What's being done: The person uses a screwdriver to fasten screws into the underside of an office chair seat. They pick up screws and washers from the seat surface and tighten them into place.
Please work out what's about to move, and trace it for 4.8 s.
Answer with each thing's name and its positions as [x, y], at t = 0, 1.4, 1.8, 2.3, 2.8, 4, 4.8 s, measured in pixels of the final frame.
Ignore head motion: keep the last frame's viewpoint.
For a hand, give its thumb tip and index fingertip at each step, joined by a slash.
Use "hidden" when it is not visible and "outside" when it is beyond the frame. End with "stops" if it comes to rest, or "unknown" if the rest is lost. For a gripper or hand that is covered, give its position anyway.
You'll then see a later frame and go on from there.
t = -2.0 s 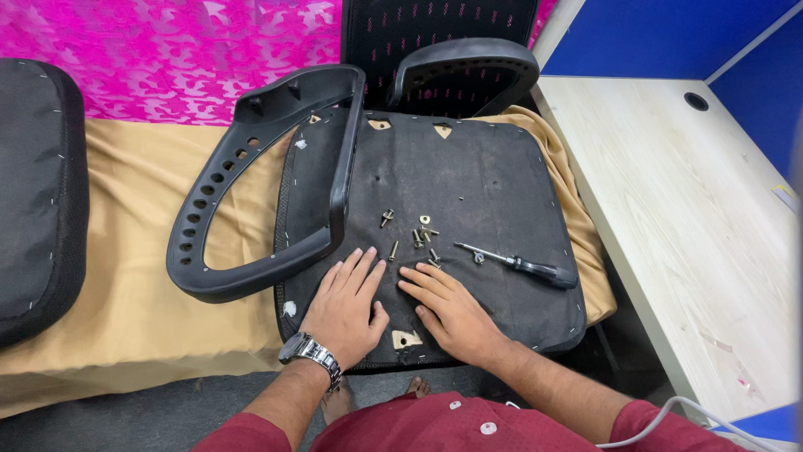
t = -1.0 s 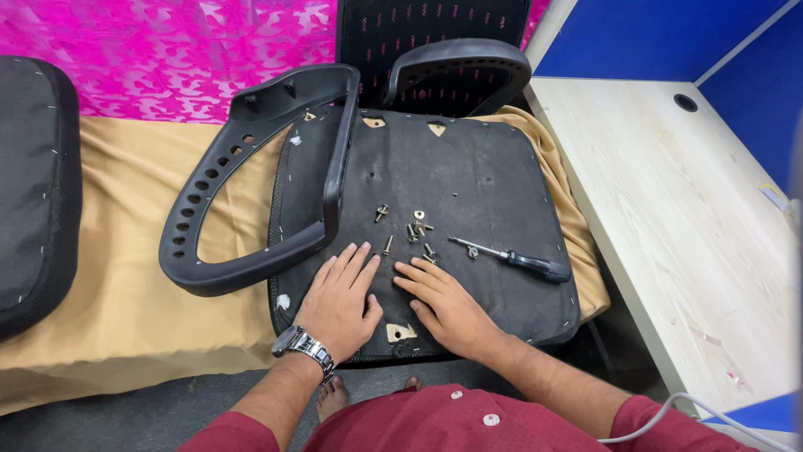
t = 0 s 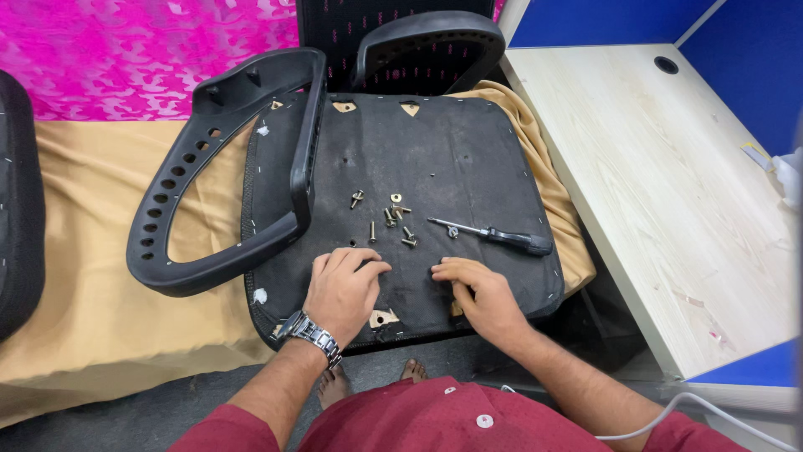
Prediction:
black-handled screwdriver: [492, 235] [532, 257] [554, 269] [569, 287] [562, 284] [534, 289] [530, 294]
metal screw: [373, 232] [464, 305] [464, 306] [467, 306] [467, 307] hidden hidden
left hand: [375, 279]/[386, 267] [462, 304]/[464, 296] [461, 305]/[465, 297] [466, 306]/[470, 299] [463, 307]/[468, 299] [471, 316]/[466, 311] [470, 316]/[465, 306]
right hand: [454, 283]/[438, 274] [549, 261]/[524, 237] [557, 268]/[551, 250] [576, 267]/[558, 265] [558, 267]/[544, 260] [507, 295]/[508, 264] [504, 303]/[497, 272]

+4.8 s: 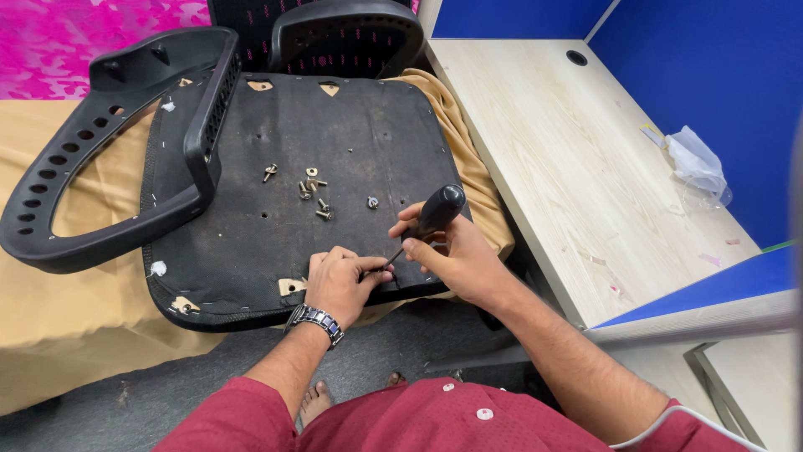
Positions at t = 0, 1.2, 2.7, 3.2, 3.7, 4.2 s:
right hand: [409, 247]/[403, 220] [394, 253]/[401, 232] [404, 242]/[402, 234] [398, 252]/[398, 241] [411, 247]/[403, 226] [400, 251]/[400, 243]

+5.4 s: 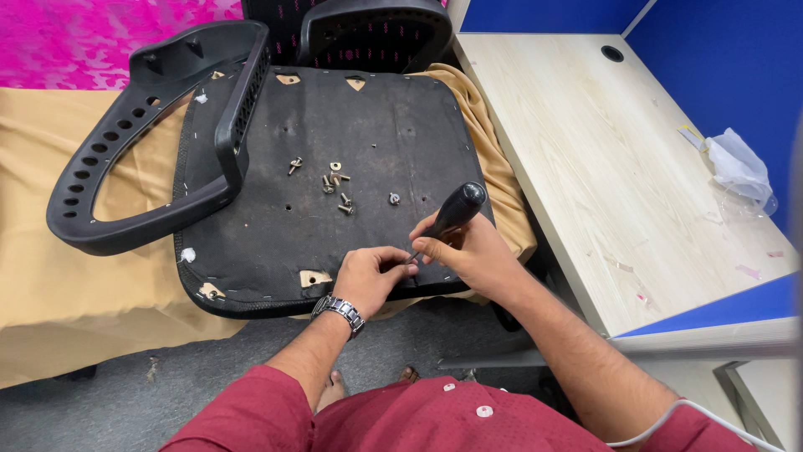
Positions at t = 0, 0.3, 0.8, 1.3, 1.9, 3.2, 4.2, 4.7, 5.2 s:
right hand: [416, 244]/[415, 234] [417, 251]/[419, 234] [423, 246]/[420, 218] [414, 250]/[415, 234] [421, 245]/[417, 223] [429, 244]/[422, 219] [425, 240]/[424, 214] [425, 242]/[425, 227] [421, 242]/[421, 222]

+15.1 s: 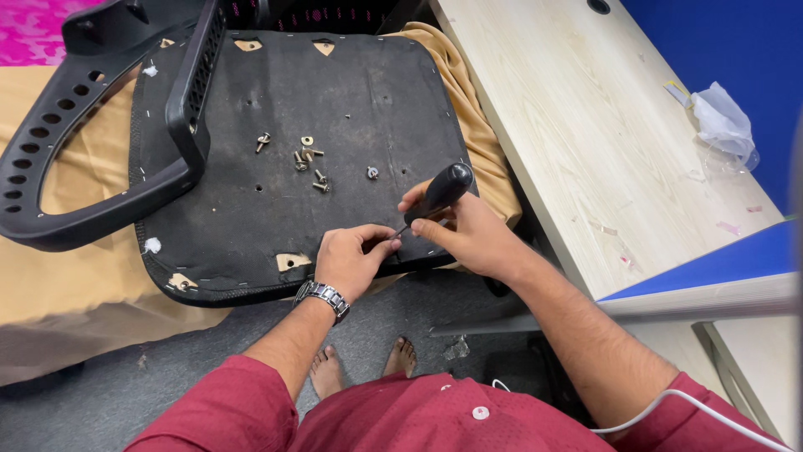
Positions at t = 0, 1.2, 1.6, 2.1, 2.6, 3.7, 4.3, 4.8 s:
black-handled screwdriver: [429, 203] [423, 210] [417, 198] [420, 209] [421, 206] [421, 209] [409, 207] [408, 204]
right hand: [413, 228]/[408, 202] [401, 234]/[402, 210] [404, 231]/[399, 200] [396, 233]/[403, 218] [400, 231]/[400, 206] [394, 232]/[398, 211] [388, 233]/[398, 215] [390, 228]/[397, 209]

